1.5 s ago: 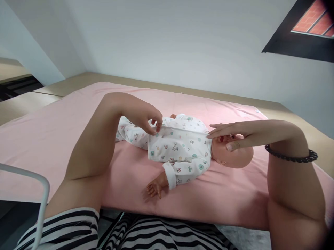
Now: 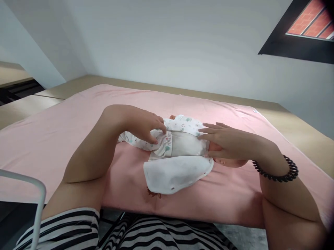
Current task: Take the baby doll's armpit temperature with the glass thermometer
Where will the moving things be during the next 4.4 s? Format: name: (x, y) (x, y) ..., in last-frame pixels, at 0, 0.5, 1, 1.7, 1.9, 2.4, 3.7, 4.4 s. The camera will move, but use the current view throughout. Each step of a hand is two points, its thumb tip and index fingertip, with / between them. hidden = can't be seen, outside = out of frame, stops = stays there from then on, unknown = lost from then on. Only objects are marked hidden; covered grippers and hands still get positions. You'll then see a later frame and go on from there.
glass thermometer with blue end: hidden hidden (197, 125) (197, 125) (197, 125) (198, 125) hidden (204, 118)
white patterned baby shirt: (181, 154) (181, 154) (180, 153) (180, 151) (180, 154) (178, 161) stops
right hand: (205, 155)/(196, 142) (204, 150)/(195, 136) (214, 130)/(202, 117) (210, 126)/(200, 117) (209, 127)/(199, 119) (209, 127)/(201, 126) unknown

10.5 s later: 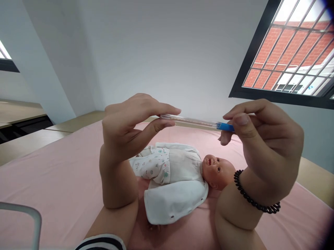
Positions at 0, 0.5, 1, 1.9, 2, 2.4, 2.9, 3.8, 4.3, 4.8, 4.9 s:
glass thermometer with blue end: (205, 124) (206, 121) (207, 119) (207, 125) (208, 123) (203, 116) (203, 113) (200, 113) stops
left hand: (178, 122)/(186, 119) (174, 123)/(178, 119) (177, 126)/(178, 127) (179, 136)/(167, 138) (178, 136)/(167, 138) (178, 123)/(175, 130) (177, 120)/(181, 121) (170, 115)/(179, 113) (172, 116)/(177, 115) (182, 128)/(177, 124) (182, 126)/(177, 124)
right hand: (235, 115)/(229, 119) (248, 126)/(256, 119) (249, 113)/(251, 118) (249, 109)/(244, 130) (251, 110)/(244, 129) (242, 109)/(243, 116) (239, 112)/(247, 109) (232, 116)/(241, 110) (230, 117)/(235, 111) (225, 116)/(230, 106) (223, 117)/(226, 107)

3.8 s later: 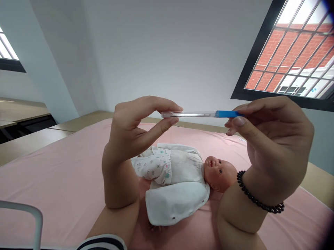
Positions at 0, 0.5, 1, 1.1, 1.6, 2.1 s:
glass thermometer with blue end: (203, 114) (202, 116) (202, 114) (202, 114) (202, 118) (204, 121)
left hand: (174, 116)/(183, 114) (175, 117)/(181, 116) (186, 129)/(180, 125) (185, 126)/(180, 125) (187, 127)/(180, 129) (185, 121)/(172, 132)
right hand: (235, 118)/(245, 112) (233, 119)/(239, 113) (229, 117)/(234, 108) (226, 118)/(229, 109) (219, 120)/(219, 113) (216, 123)/(216, 119)

